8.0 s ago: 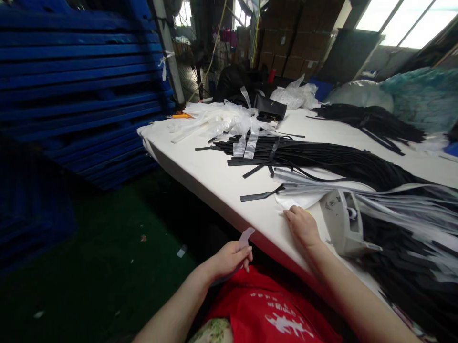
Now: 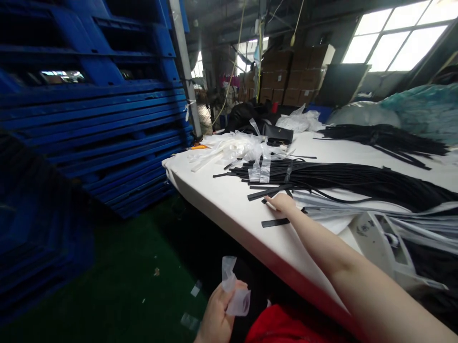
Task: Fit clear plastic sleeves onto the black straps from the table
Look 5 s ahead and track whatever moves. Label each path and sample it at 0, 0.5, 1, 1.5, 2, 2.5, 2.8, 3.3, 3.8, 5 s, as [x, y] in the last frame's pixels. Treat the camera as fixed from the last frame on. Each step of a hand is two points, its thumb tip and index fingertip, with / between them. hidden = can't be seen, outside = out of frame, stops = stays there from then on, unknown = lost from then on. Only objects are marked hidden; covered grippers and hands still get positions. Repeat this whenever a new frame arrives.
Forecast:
clear plastic sleeves: [235, 291] [231, 292] [228, 294] [244, 298] [255, 308] [274, 313] [281, 314] [262, 309] [266, 298] [268, 279]
long black strap: [266, 199] [260, 197] [272, 195] [274, 210] [271, 227] [286, 231] [290, 233] [293, 238] [294, 235] [297, 228]
right hand: [265, 195]/[276, 205] [263, 187]/[265, 190] [269, 194]/[270, 197] [269, 209]/[268, 210] [262, 234]/[260, 234] [273, 252]/[268, 252] [280, 258]/[276, 260] [277, 268]/[277, 275] [277, 250]/[270, 262] [276, 251]/[278, 273]

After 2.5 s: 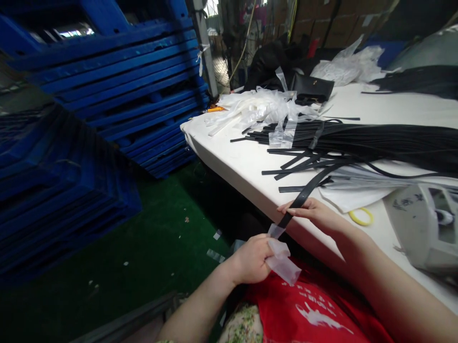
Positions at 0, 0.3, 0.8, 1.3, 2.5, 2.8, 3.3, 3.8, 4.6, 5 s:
clear plastic sleeves: [281, 259] [288, 261] [271, 254] [276, 248] [280, 234] [282, 233] [281, 220] [284, 229] [278, 226] [284, 229]
long black strap: [304, 194] [310, 197] [311, 202] [313, 200] [318, 193] [314, 194] [298, 186] [298, 196] [297, 201] [303, 198]
long black strap: hidden hidden hidden hidden hidden hidden [287, 180] [290, 171] [305, 191] [318, 198]
left hand: [280, 258]/[291, 261] [289, 264]/[300, 268] [287, 245]/[294, 262] [288, 236]/[290, 253] [294, 222]/[293, 235] [290, 231]/[301, 232] [280, 227]/[284, 236] [281, 236]/[284, 245] [287, 231]/[285, 249] [289, 236]/[286, 255]
right hand: [288, 212]/[282, 212] [294, 218]/[289, 220] [289, 226]/[288, 232] [292, 212]/[283, 221] [290, 213]/[289, 230] [294, 213]/[284, 212] [302, 188]/[297, 189] [304, 162]/[305, 165] [323, 176]/[315, 180] [337, 184]/[325, 188]

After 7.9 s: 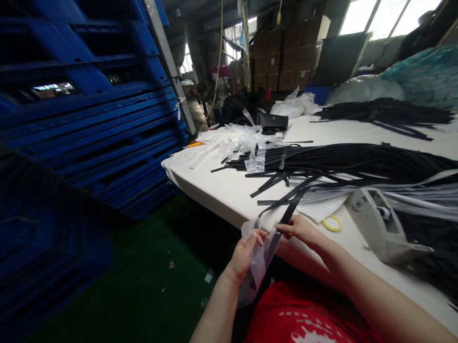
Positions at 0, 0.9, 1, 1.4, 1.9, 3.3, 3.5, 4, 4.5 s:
clear plastic sleeves: [256, 257] [269, 247] [269, 249] [266, 245] [249, 279] [261, 259] [261, 259] [254, 268] [252, 270]
long black strap: [279, 202] [277, 213] [277, 214] [274, 214] [271, 217] hidden hidden hidden [265, 219]
long black strap: [290, 211] [284, 218] [285, 217] [281, 216] [285, 211] hidden hidden hidden [272, 222]
long black strap: hidden hidden [298, 171] [284, 165] [282, 196] [282, 180] [270, 191] [240, 184] [251, 191]
left hand: [256, 232]/[262, 248] [271, 251]/[271, 276] [274, 255]/[272, 275] [267, 249]/[272, 271] [256, 245]/[259, 260] [270, 217]/[271, 214] [269, 218]/[270, 213] [265, 226]/[269, 224] [262, 239]/[272, 243]
right hand: [275, 227]/[281, 234] [290, 166]/[287, 171] [297, 160]/[294, 163] [282, 162]/[282, 163] [304, 153]/[301, 163] [283, 194]/[284, 191] [269, 201]/[272, 206] [254, 196]/[261, 201] [242, 191]/[245, 198]

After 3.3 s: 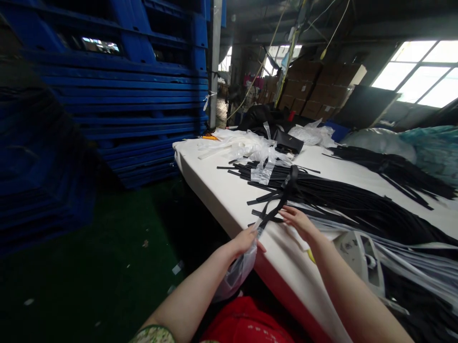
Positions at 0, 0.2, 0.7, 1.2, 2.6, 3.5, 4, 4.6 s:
clear plastic sleeves: [240, 267] [239, 267] [231, 272] [229, 273] [241, 273] [247, 275] [241, 284] [241, 281]
long black strap: hidden hidden hidden [257, 228] [262, 228] [272, 225] [276, 223] [285, 209]
long black strap: hidden hidden hidden [262, 233] hidden [284, 227] [286, 226] [293, 219]
long black strap: [283, 198] [268, 204] [242, 188] [252, 197] [280, 222] [274, 214] [268, 216] [290, 199]
left hand: [261, 229]/[262, 226] [260, 229]/[261, 225] [254, 236]/[258, 235] [249, 246]/[257, 254] [258, 254]/[261, 273] [258, 262]/[254, 239] [260, 259]/[258, 261] [271, 253]/[264, 260]
right hand: [280, 211]/[281, 209] [264, 214]/[265, 220] [251, 204]/[256, 211] [244, 195]/[244, 202] [270, 226]/[265, 225] [266, 245]/[271, 249] [262, 243]/[260, 244] [275, 210]/[272, 219]

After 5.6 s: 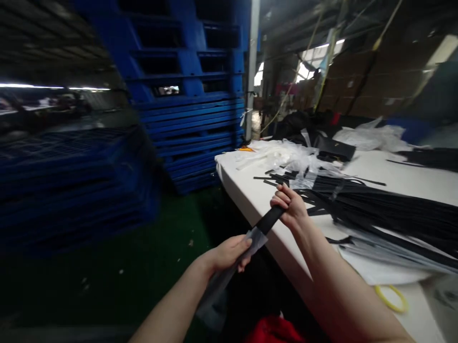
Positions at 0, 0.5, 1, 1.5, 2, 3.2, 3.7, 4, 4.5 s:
clear plastic sleeves: [229, 272] [236, 273] [226, 253] [242, 254] [256, 266] [219, 229] [242, 236] [250, 213] [255, 228]
long black strap: [269, 220] [274, 219] [296, 161] [314, 162] [320, 178] [249, 176] [285, 173] [298, 151] [309, 148]
left hand: [253, 240]/[251, 251] [267, 239]/[265, 246] [293, 180]/[281, 197] [323, 167]/[306, 190] [339, 188]/[313, 203] [247, 179]/[253, 204] [289, 189]/[283, 206] [289, 177]/[282, 198] [296, 186]/[290, 209]
right hand: [281, 179]/[284, 186] [278, 189]/[280, 192] [326, 104]/[333, 102] [324, 105]/[320, 106] [326, 119]/[323, 129] [243, 142]/[238, 150] [286, 131]/[288, 147] [310, 106]/[313, 110] [322, 99]/[329, 102]

